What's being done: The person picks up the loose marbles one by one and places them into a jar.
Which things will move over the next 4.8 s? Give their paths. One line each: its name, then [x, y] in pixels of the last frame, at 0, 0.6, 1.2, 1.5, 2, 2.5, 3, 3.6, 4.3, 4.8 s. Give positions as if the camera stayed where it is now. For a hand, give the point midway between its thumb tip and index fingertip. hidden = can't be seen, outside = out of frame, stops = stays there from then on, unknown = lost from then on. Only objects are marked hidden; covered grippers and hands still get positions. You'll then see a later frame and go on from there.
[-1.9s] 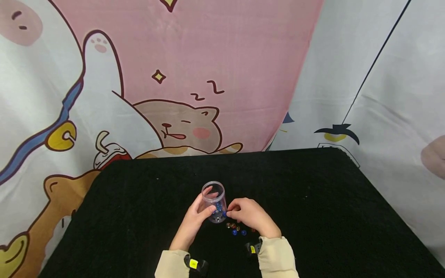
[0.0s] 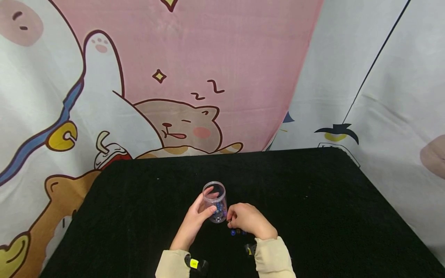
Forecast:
amber glass marble: [229, 222] [230, 218] [228, 203] [228, 194] [227, 188] [225, 187] [222, 187] [221, 188] [221, 189] hidden
right hand: [232, 223] [233, 219] [233, 203] [234, 195] [233, 189] [232, 187] [228, 188] stops

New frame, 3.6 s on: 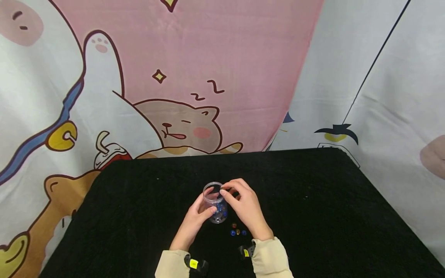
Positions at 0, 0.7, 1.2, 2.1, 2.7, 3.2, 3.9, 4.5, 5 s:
right hand: [227, 190] [227, 190] [227, 190] [232, 193] [231, 203] [230, 214] [228, 224] [229, 227] [232, 223]

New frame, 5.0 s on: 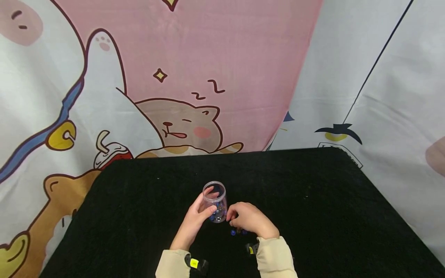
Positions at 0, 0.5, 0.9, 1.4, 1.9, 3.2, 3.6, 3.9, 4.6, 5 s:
amber glass marble: [230, 222] [230, 215] [232, 200] [230, 186] [226, 186] [220, 187] [220, 187] [221, 187] hidden hidden
right hand: [234, 221] [235, 215] [236, 200] [235, 187] [232, 186] [226, 189] [226, 190] [226, 190] [227, 188] [231, 185]

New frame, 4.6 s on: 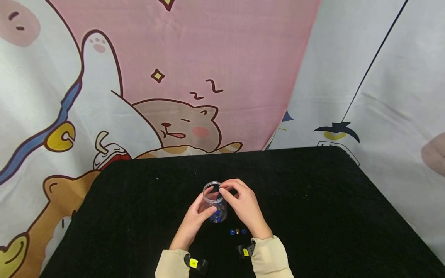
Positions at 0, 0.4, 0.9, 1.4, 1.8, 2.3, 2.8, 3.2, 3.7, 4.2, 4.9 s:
yellowish glass marble: [237, 231] [237, 231] [237, 231] [237, 231] hidden hidden hidden hidden [231, 219] [231, 216] [229, 210]
right hand: [226, 188] [230, 185] [232, 197] [232, 213] [230, 220] [232, 222] [233, 222] [234, 221] [234, 221] [235, 217] [235, 211]

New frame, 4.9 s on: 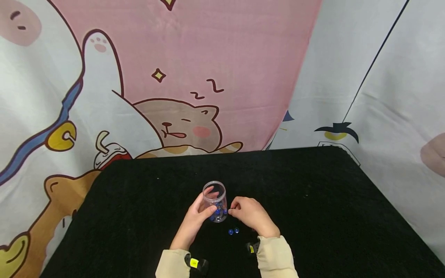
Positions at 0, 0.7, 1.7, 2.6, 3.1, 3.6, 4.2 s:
yellowish glass marble: [230, 209] [229, 195] [226, 184] [222, 185] [221, 186] [221, 187] hidden
right hand: [235, 211] [235, 196] [231, 184] [227, 186] stops

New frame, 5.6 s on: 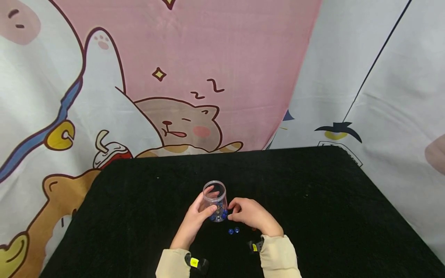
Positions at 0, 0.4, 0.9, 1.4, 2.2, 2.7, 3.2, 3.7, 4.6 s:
blue glass marble: [236, 230] [236, 230] hidden hidden hidden [233, 207] [231, 186] [224, 183] [220, 186]
right hand: [234, 213] [234, 221] [233, 225] [233, 228] [233, 225] [238, 207] [236, 187] [229, 184] [225, 188]

